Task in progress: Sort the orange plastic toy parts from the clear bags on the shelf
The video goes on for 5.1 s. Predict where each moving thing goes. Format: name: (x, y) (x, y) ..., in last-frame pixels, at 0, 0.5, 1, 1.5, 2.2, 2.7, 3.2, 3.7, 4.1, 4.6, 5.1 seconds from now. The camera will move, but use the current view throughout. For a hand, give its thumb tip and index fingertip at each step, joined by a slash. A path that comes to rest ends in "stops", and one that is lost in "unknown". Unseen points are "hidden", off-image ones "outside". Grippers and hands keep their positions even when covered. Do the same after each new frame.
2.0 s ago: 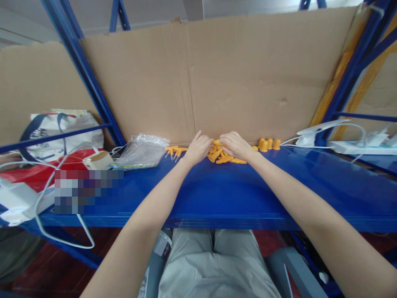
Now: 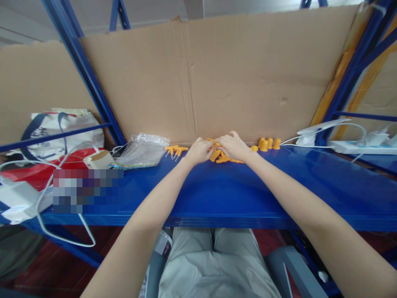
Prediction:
orange plastic cone cap: (218, 142) (219, 142) (219, 142) (271, 129) (278, 144) stops
orange plastic stick with clear tip: (211, 140) (212, 141) (212, 141) (192, 147) (186, 142) (189, 143) (183, 144) (179, 145) stops
left hand: (213, 148)/(212, 151) (214, 146)/(213, 150) (214, 145)/(211, 150) (194, 147)/(194, 149) (188, 146)/(191, 146) (189, 147)/(191, 146) (186, 154)/(187, 150) (185, 155)/(183, 150) (177, 156)/(180, 152) (179, 155)/(181, 151) (180, 152)/(182, 151)
right hand: (218, 146)/(215, 143) (221, 143)/(218, 143) (221, 143)/(218, 143) (265, 128)/(268, 126) (275, 150)/(273, 147) (270, 152)/(267, 151) (268, 152)/(266, 151) (268, 153)/(266, 150) (268, 153)/(266, 150) (263, 144)/(261, 146) (253, 147)/(257, 149)

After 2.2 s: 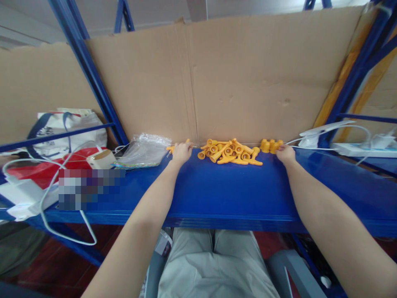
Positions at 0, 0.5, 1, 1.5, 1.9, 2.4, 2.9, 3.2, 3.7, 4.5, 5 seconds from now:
orange plastic stick with clear tip: (188, 142) (191, 144) (185, 145) (181, 146) stops
orange plastic cone cap: (256, 151) (256, 151) (256, 151) (256, 151) (256, 151) (256, 151) (258, 150) (261, 142) (235, 132) (225, 137) (225, 141)
orange plastic stick with clear tip: hidden hidden hidden hidden hidden hidden (254, 158) (258, 153) (227, 140) (217, 140) (217, 142)
left hand: (190, 147)/(192, 146) (190, 148)/(192, 146) (187, 154)/(189, 150) (186, 155)/(184, 151) (178, 156)/(181, 152) (180, 155)/(183, 151) (182, 152)/(183, 152) (186, 146)/(189, 143) (219, 146)/(221, 138) (211, 144)/(214, 143) (214, 146)/(213, 148)
right hand: (277, 151)/(275, 148) (272, 154)/(269, 153) (270, 154)/(268, 152) (270, 154)/(268, 152) (270, 154)/(268, 151) (265, 145)/(263, 147) (255, 148)/(258, 150) (259, 136)/(263, 139) (235, 122)/(240, 129) (220, 141)/(220, 131) (224, 144)/(221, 142)

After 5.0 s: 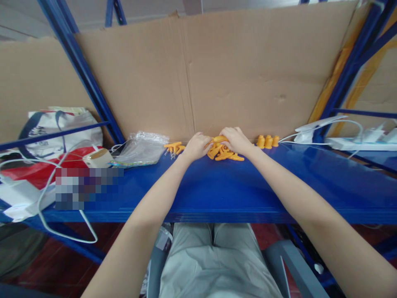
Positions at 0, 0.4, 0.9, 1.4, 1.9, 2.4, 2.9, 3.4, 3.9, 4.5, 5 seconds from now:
orange plastic cone cap: (222, 138) (220, 140) (220, 140) (220, 139) (226, 132) (281, 131) (276, 142) stops
orange plastic stick with clear tip: (215, 139) (213, 140) (214, 139) (213, 140) (213, 138) (196, 135) (187, 136) (185, 142) (191, 148) stops
left hand: (211, 143)/(211, 145) (213, 144)/(210, 146) (213, 144)/(211, 147) (214, 143)/(211, 145) (217, 137)/(216, 143) (198, 137)/(197, 139) (187, 141)/(188, 138) (185, 148)/(187, 146) (184, 153)/(188, 148) stops
right hand: (221, 141)/(219, 139) (218, 142)/(214, 138) (219, 143)/(216, 140) (220, 139)/(217, 140) (230, 132)/(223, 133) (275, 132)/(279, 129) (277, 147)/(280, 144) (274, 148)/(273, 147) (275, 147)/(274, 147) (274, 145)/(273, 144) (247, 147)/(244, 143)

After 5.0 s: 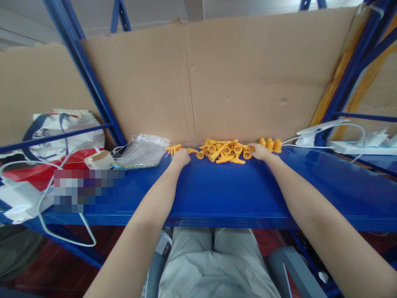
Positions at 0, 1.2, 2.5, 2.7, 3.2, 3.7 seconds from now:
orange plastic cone cap: (251, 149) (247, 141) (223, 145) stops
orange plastic stick with clear tip: (244, 147) (237, 141) (215, 144) stops
left hand: (186, 155)/(189, 152) (211, 149)/(217, 139) (217, 152)/(219, 154) (217, 151)/(219, 154) stops
right hand: (249, 150)/(245, 146) (249, 144)/(245, 139) (221, 153)/(219, 151) (221, 152)/(220, 149) (221, 150)/(220, 148) (224, 146)/(220, 145)

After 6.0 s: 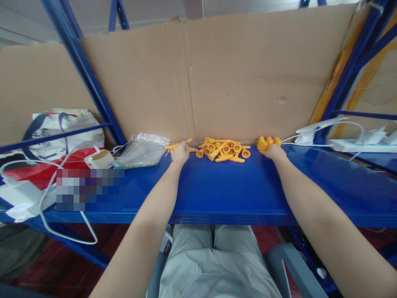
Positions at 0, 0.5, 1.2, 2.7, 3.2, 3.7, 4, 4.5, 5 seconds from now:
orange plastic cone cap: (246, 153) (246, 153) (239, 150) (220, 145) (219, 146) (220, 145) (220, 144) (222, 144) (259, 131)
orange plastic stick with clear tip: hidden hidden hidden (213, 142) (213, 142) (213, 142) (214, 142) (215, 143) (204, 144)
left hand: (186, 146)/(188, 143) (189, 156)/(190, 152) (191, 151)/(192, 147) (214, 148)/(214, 149) (215, 148)/(215, 150) (216, 147)/(215, 151) (216, 147)/(215, 150) (214, 147)/(213, 150) (207, 144)/(206, 148)

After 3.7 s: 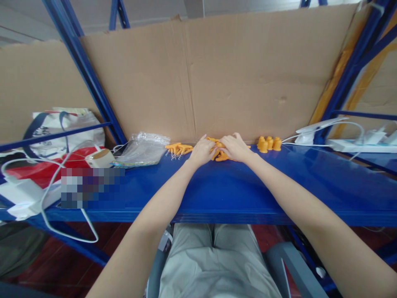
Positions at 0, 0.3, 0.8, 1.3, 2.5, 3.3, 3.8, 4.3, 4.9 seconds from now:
orange plastic cone cap: (220, 145) (221, 144) (222, 143) (260, 131) (271, 146) stops
orange plastic stick with clear tip: (213, 142) (214, 142) (215, 143) (205, 143) (200, 144) (190, 145) stops
left hand: (216, 147)/(215, 150) (216, 147)/(215, 150) (215, 146)/(213, 150) (208, 143)/(206, 147) (199, 142)/(201, 141) (191, 151)/(192, 149) (192, 156)/(191, 149) (196, 151)/(199, 149) (196, 150)/(198, 149)
right hand: (219, 147)/(218, 144) (221, 146)/(219, 144) (223, 146)/(220, 144) (256, 132)/(257, 129) (268, 147)/(273, 146) (264, 149)/(271, 140) (261, 149)/(269, 138) (262, 149)/(268, 138) (258, 146)/(261, 137)

